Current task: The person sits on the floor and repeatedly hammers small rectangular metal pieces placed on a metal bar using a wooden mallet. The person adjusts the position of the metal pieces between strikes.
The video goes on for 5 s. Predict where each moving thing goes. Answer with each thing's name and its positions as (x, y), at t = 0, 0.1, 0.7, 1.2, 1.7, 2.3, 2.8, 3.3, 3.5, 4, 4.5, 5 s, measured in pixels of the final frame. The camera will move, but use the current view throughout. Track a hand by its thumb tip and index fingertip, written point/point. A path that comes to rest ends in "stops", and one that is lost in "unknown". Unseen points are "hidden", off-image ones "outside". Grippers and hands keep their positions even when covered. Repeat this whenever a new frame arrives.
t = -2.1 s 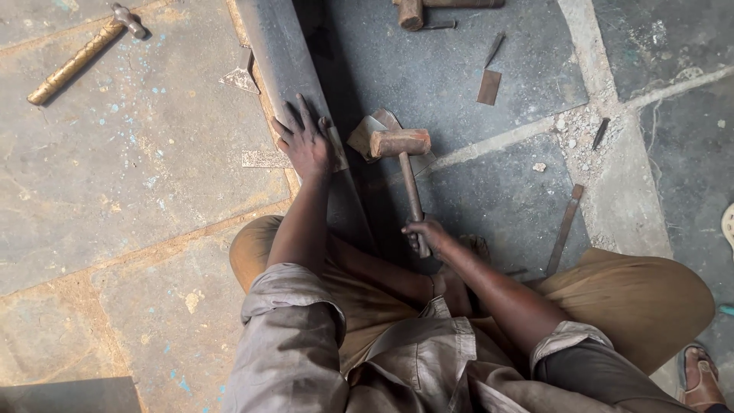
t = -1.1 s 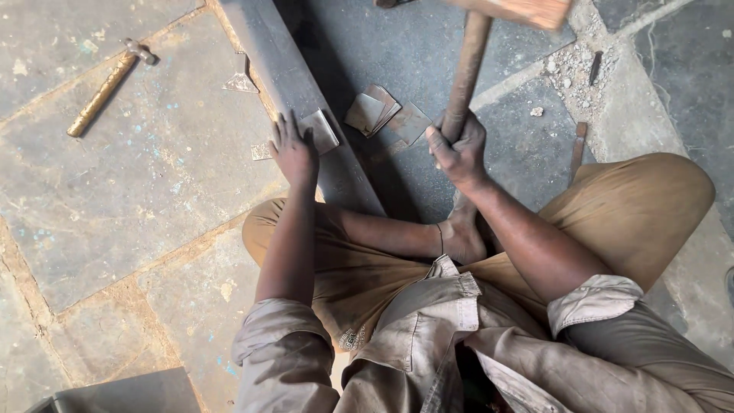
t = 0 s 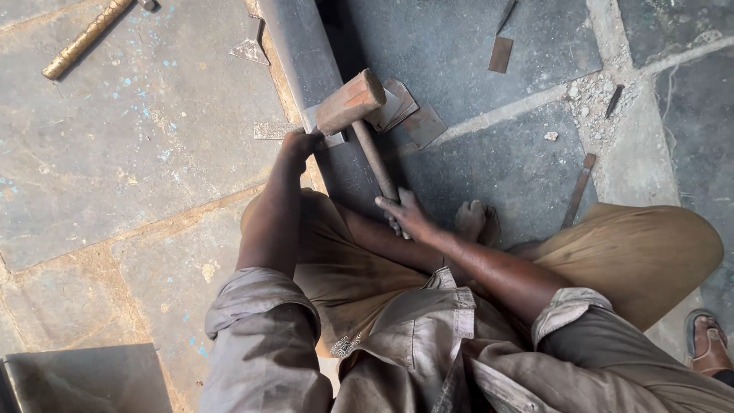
wooden mallet: (352, 108) (354, 85) (335, 65) (358, 54) (316, 59) (434, 74) (485, 79) (465, 118) (343, 98) (343, 52) (406, 22) (379, 30)
left hand: (328, 123)/(322, 137) (328, 120)/(321, 133) (327, 119)/(322, 132) (324, 118)/(319, 136) (326, 117)/(322, 131) (326, 113)/(323, 127) (324, 112)/(321, 128) (325, 112)/(324, 129) (324, 112)/(322, 125) stops
right hand: (375, 199)/(386, 204) (379, 188)/(389, 196) (395, 165)/(412, 159) (403, 175)/(417, 169) (396, 171)/(411, 159) (397, 167)/(405, 161) (404, 180)/(410, 177) (408, 198)/(415, 200) (390, 195)/(404, 192) (398, 176)/(409, 170) (413, 155)/(423, 153) (404, 160)/(414, 155)

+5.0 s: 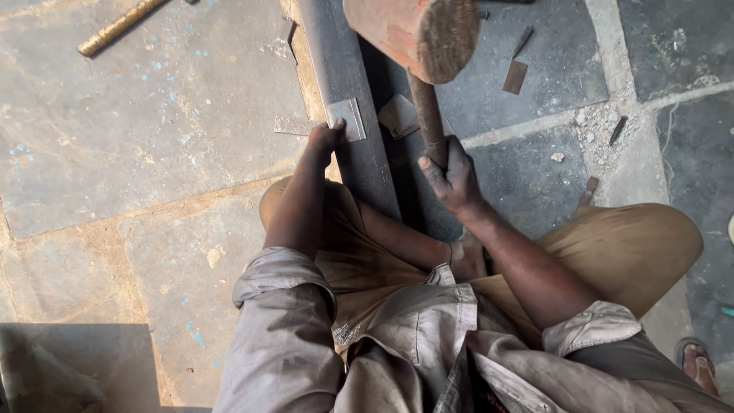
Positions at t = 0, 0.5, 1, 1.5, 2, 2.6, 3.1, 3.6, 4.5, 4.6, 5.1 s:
wooden mallet: (415, 40) (437, 49) (438, 83) (452, 94) (493, 208) (569, 125) (449, 87) (431, 86) (415, 119) (447, 104) (424, 89)
small folded rectangular metal piece: (346, 120) (347, 122) (346, 123) (332, 117) (370, 139) (372, 118) stops
left hand: (350, 111)/(344, 122) (350, 116)/(347, 134) (354, 124)/(339, 137) (335, 113)/(325, 122) (377, 121)/(351, 127) (359, 85)/(335, 66) (357, 90)/(337, 68) (362, 88)/(339, 64) stops
right hand: (425, 162)/(434, 159) (433, 171)/(441, 167) (430, 193)/(437, 191) (431, 198)/(437, 198) (453, 186)/(460, 180) (507, 150)/(515, 167) (433, 168)/(444, 170) (420, 164)/(427, 158) (415, 201)/(424, 187) (424, 183)/(430, 184) (414, 169)/(424, 164)

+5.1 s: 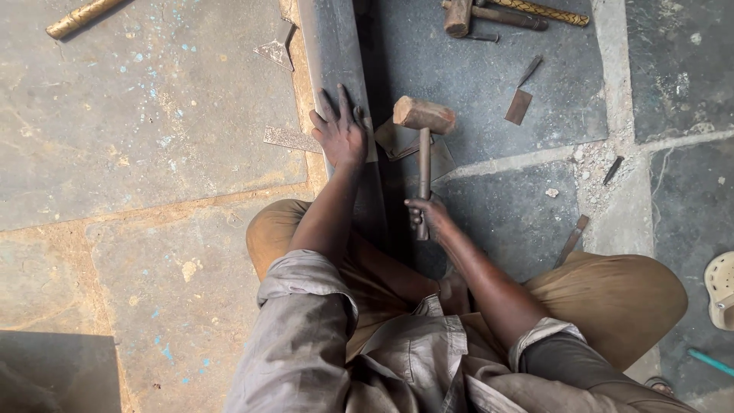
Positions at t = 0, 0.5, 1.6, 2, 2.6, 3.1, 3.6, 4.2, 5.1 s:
wooden mallet: (424, 120) (429, 146) (563, 147) (533, 206) (422, 115) (438, 95) (553, 136) (633, 307) (395, 74)
small folded rectangular metal piece: (367, 140) (367, 141) (354, 153) (350, 138) (348, 135) (346, 136) (345, 138) (340, 149) (341, 147)
left hand: (359, 110)/(339, 85) (359, 110)/(336, 86) (337, 141)/(303, 117) (349, 141)/(322, 147) (349, 139)/(325, 143) (349, 140)/(335, 147) (350, 140)/(338, 144) (346, 149)/(336, 152) (349, 150)/(334, 154)
right hand: (406, 202)/(417, 198) (411, 225)/(419, 224) (478, 235)/(486, 238) (438, 217)/(445, 220) (396, 201)/(405, 197) (410, 190)/(421, 186) (436, 208)/(437, 211) (456, 252)/(469, 241) (418, 209)/(431, 195)

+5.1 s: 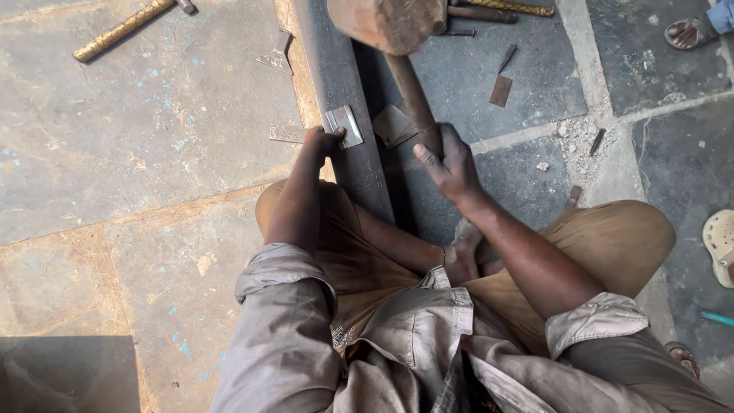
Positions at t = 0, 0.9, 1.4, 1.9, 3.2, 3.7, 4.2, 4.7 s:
wooden mallet: (388, 29) (381, 89) (468, 109) (531, 85) (393, 65) (392, 75) (461, 171) (493, 189)
small folded rectangular metal piece: (343, 126) (343, 126) (343, 125) (343, 124) (343, 124) (333, 126) (349, 128) (377, 130)
left hand: (351, 127)/(337, 134) (350, 122)/(337, 133) (350, 122)/(337, 134) (350, 122)/(341, 132) (351, 123)/(340, 128) (329, 122)/(323, 124) (335, 117)/(327, 88) (369, 99)/(351, 74)
right hand: (418, 149)/(428, 139) (408, 176)/(421, 158) (418, 178)/(430, 168) (429, 157)/(438, 150) (419, 194)/(428, 188) (415, 194)/(424, 199) (387, 191)/(390, 187) (456, 171)/(460, 170)

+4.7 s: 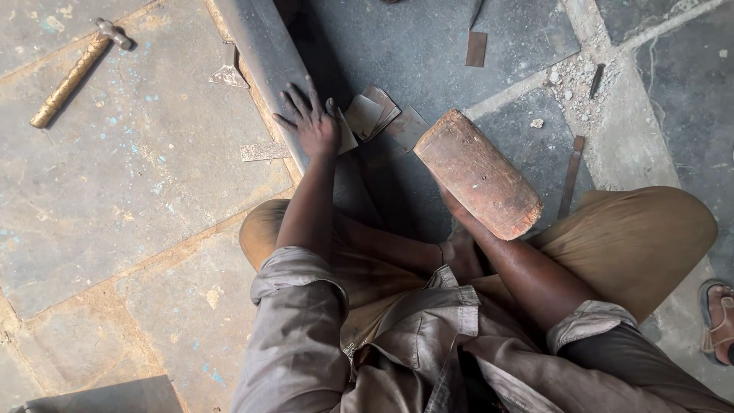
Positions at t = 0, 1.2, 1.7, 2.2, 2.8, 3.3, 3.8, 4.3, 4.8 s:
wooden mallet: (477, 176) (395, 110) (410, 99) (443, 106) (394, 147) (405, 157) (440, 49) (337, 121) (329, 136)
small folded rectangular metal piece: (343, 133) (337, 139) (339, 138) (336, 141) (348, 160) (333, 158) (315, 149) stops
left hand: (326, 103)/(301, 80) (322, 105)/(303, 83) (325, 105)/(306, 82) (323, 105)/(303, 83) (366, 128)/(343, 115) (352, 165)/(326, 130) (311, 140)/(288, 156) (313, 142)/(307, 154) (310, 140)/(309, 150)
right hand: (433, 164)/(439, 161) (404, 189)/(410, 187) (403, 183)/(407, 175) (410, 175)/(419, 176) (405, 206)/(413, 198) (405, 207)/(409, 210) (429, 160)/(438, 159) (369, 204)/(378, 201) (375, 207)/(389, 197)

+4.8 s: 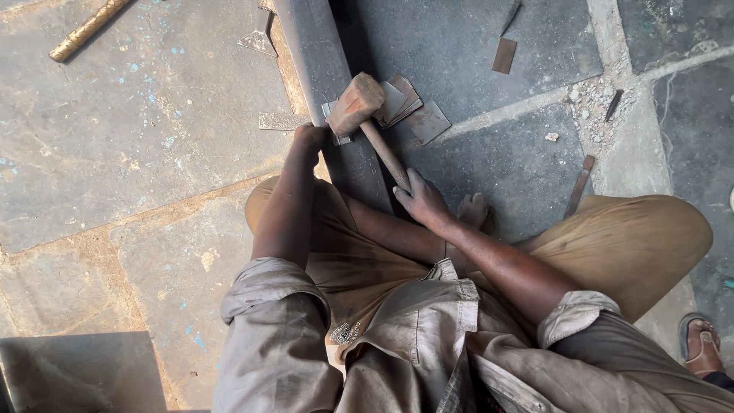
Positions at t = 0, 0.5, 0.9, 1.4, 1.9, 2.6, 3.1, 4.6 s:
wooden mallet: (358, 109) (339, 93) (330, 88) (357, 110) (364, 105) (577, 26) (412, 29) (488, 60)
right hand: (391, 186)/(406, 179) (399, 166)/(412, 150) (390, 154)/(406, 140) (389, 189)/(406, 185) (400, 183)/(415, 176) (467, 112)/(467, 101) (422, 127)/(431, 122) (418, 145)/(422, 141)

